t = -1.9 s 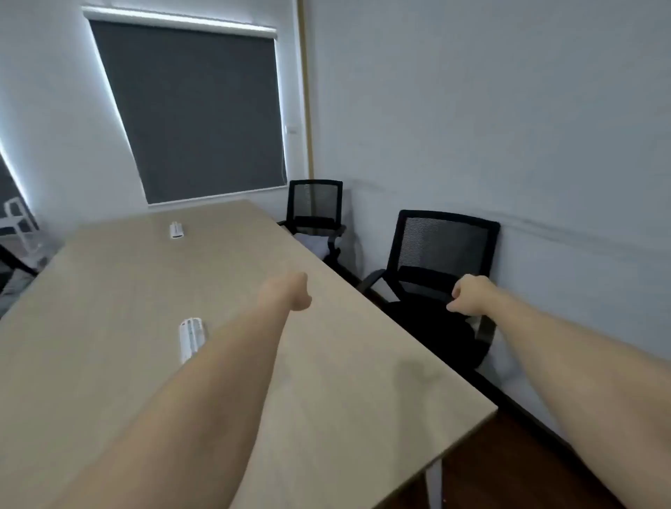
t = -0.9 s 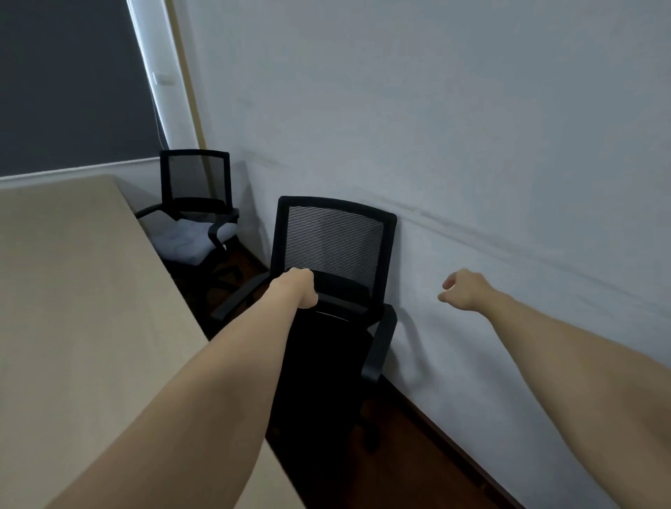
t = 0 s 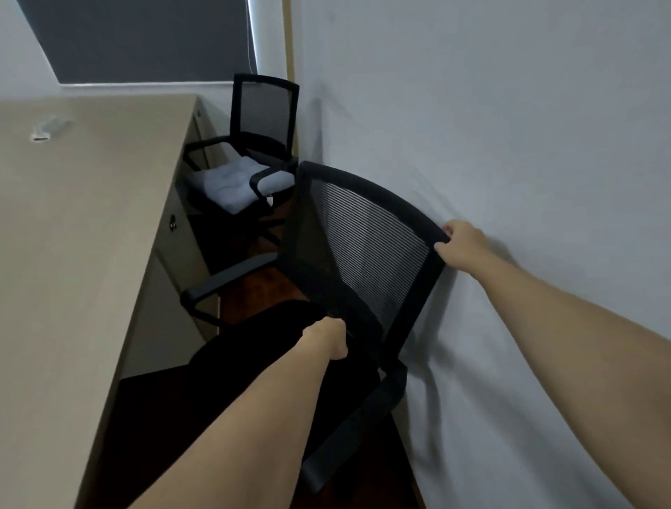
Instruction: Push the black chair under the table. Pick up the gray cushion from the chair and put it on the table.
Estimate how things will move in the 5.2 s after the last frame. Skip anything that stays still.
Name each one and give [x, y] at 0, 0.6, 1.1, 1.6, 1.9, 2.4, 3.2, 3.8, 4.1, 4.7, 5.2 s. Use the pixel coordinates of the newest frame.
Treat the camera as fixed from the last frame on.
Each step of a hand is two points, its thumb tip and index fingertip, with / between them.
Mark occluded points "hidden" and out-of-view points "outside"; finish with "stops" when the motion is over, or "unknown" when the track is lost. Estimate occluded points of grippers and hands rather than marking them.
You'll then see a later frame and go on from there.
black mesh office chair: [320, 304] [320, 321] [299, 337] [251, 359] [225, 358] [185, 352] [131, 367] [131, 368] [131, 368] hidden hidden
left hand: [343, 349]/[338, 329] [373, 423]/[356, 401] [309, 476]/[298, 450] [307, 449]/[274, 390] [261, 411]/[237, 362] [165, 424]/[171, 400] [101, 452]/[108, 415] [149, 228]/[164, 229] [231, 192]/[234, 186] [229, 151]/[227, 154] [230, 129]/[224, 135]
right hand: [440, 245]/[441, 231] [431, 248]/[436, 241] [387, 276]/[394, 263] [315, 317]/[313, 294] [265, 335]/[263, 317] [180, 343]/[188, 325] [115, 352]/[139, 332] [273, 251]/[291, 252] [314, 198]/[327, 203] [287, 140]/[296, 144] [273, 120]/[280, 124]

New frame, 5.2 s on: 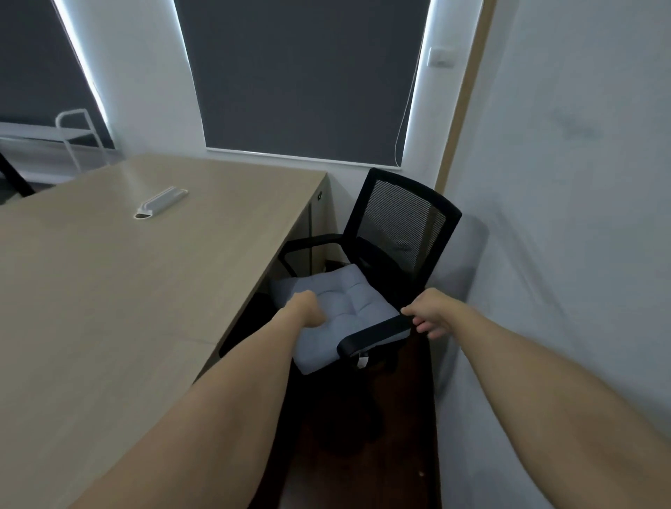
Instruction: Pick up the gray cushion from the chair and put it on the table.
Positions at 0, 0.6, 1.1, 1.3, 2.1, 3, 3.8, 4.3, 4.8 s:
gray tufted cushion: [341, 313] [341, 313] [336, 311] [334, 315] [339, 280] [264, 250] [78, 312] [24, 284] [69, 319]
left hand: [317, 313]/[306, 314] [316, 279]/[302, 274] [314, 306]/[288, 301] [315, 311]/[282, 305] [313, 277]/[289, 262] [207, 249]/[176, 230] [84, 390]/[53, 348] [9, 345]/outside [79, 298]/[75, 291]
right hand: [403, 313]/[412, 310] [368, 270]/[378, 269] [358, 297]/[373, 289] [354, 304]/[379, 298] [365, 265]/[375, 262] [295, 226]/[313, 221] [181, 320]/[153, 285] [141, 274]/[147, 268] [195, 252]/[198, 250]

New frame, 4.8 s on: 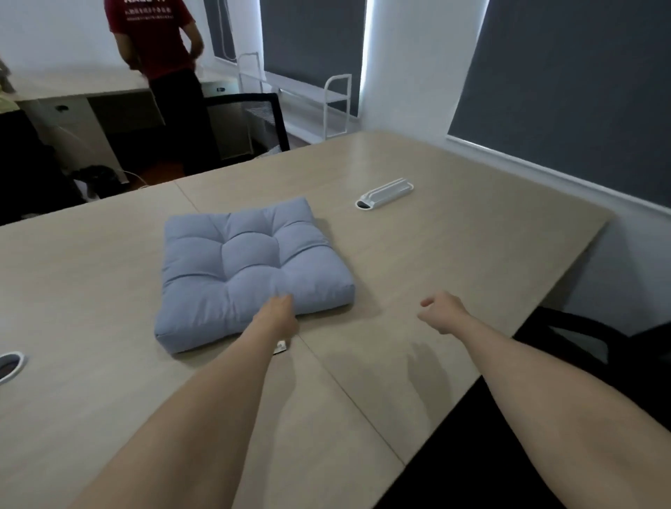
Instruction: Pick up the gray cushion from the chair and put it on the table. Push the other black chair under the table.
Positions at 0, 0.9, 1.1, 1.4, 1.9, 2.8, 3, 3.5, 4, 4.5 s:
black mesh office chair: [592, 362] [592, 362] outside outside outside outside outside [613, 348] [597, 345] [598, 393]
left hand: [289, 318]/[287, 302] outside outside outside outside outside outside [590, 383]/[586, 341] [553, 379]/[557, 347] [447, 369]/[430, 337]
right hand: [422, 312]/[422, 304] outside outside outside outside outside outside [663, 330]/[643, 318] [643, 314]/[641, 315] [565, 323]/[570, 308]

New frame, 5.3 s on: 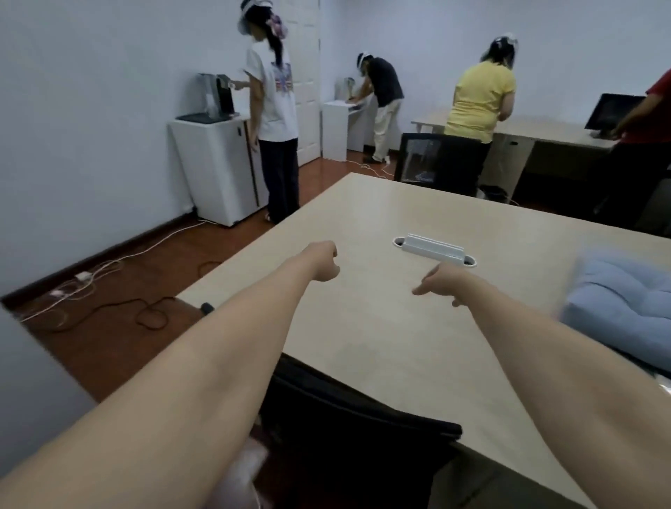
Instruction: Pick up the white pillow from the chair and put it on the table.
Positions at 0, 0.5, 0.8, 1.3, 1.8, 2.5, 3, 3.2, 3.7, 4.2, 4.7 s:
left hand: [334, 265]/[331, 251] [177, 249]/[179, 240] [111, 248]/[113, 240] [52, 231]/[55, 226] [132, 180]/[137, 179] [232, 146]/[238, 147] [303, 136]/[307, 136] [318, 132]/[322, 133] [352, 120]/[357, 121] [395, 117]/[398, 119] [434, 118]/[440, 121]
right hand: [411, 294]/[424, 286] [253, 252]/[264, 245] [182, 243]/[196, 236] [132, 216]/[151, 214] [183, 182]/[197, 185] [260, 158]/[271, 162] [328, 147]/[336, 151] [343, 143]/[350, 147] [375, 130]/[381, 134] [415, 128]/[421, 132] [431, 136]/[429, 135]

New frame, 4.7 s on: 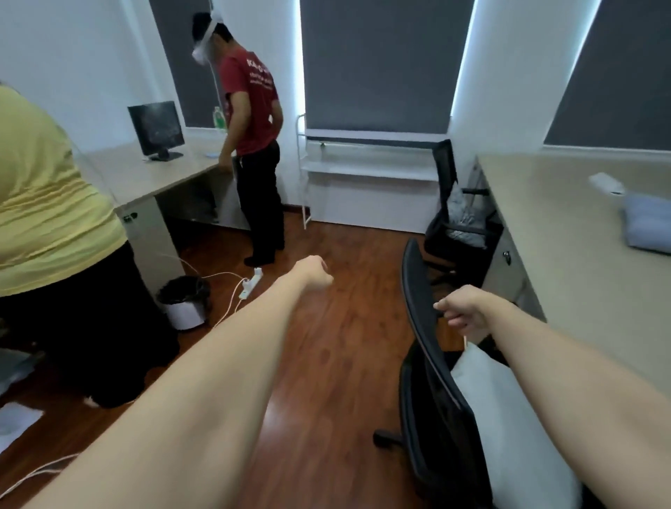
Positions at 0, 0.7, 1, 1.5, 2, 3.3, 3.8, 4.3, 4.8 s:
white pillow: [514, 430] [514, 430] [514, 430] [514, 430] [498, 431] [511, 395] [597, 391] outside outside
left hand: [329, 277]/[324, 269] [436, 254]/[440, 241] [482, 276]/[486, 272] [490, 330]/[502, 329] [492, 378]/[507, 367] [518, 289]/[519, 282] [564, 249]/[560, 245] [593, 239]/[602, 237] [546, 245]/[549, 251]
right hand: [436, 309]/[445, 313] [470, 346]/[485, 362] [507, 363]/[521, 381] [504, 403]/[516, 431] [485, 427]/[484, 456] [529, 353]/[530, 376] [632, 323]/[634, 342] outside [602, 315]/[604, 336]

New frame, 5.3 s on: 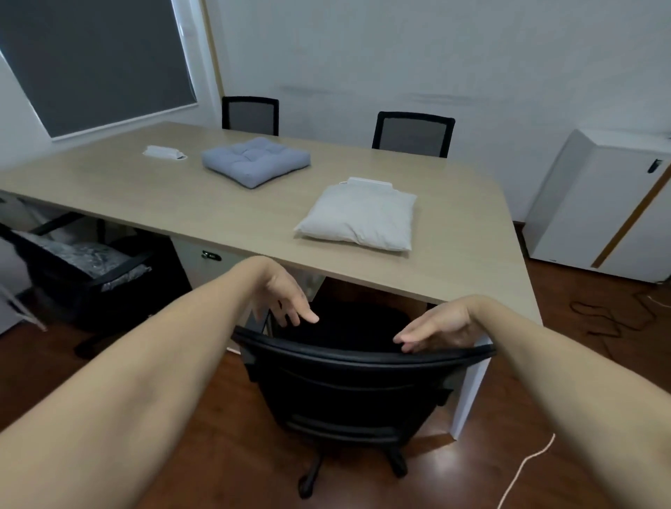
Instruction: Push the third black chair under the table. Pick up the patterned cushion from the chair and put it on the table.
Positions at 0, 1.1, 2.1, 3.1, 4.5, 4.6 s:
black mesh office chair: [356, 383] [327, 333] [369, 299] hidden hidden hidden
black mesh office chair: [79, 283] [79, 283] [79, 283] [79, 283] [42, 285] [34, 289]
left hand: [311, 323]/[306, 320] [279, 286]/[290, 275] [336, 249]/[338, 248] [104, 213]/[101, 219] outside outside
right hand: [400, 341]/[395, 343] [353, 302]/[365, 300] [397, 262]/[407, 269] [203, 207]/[210, 211] outside outside

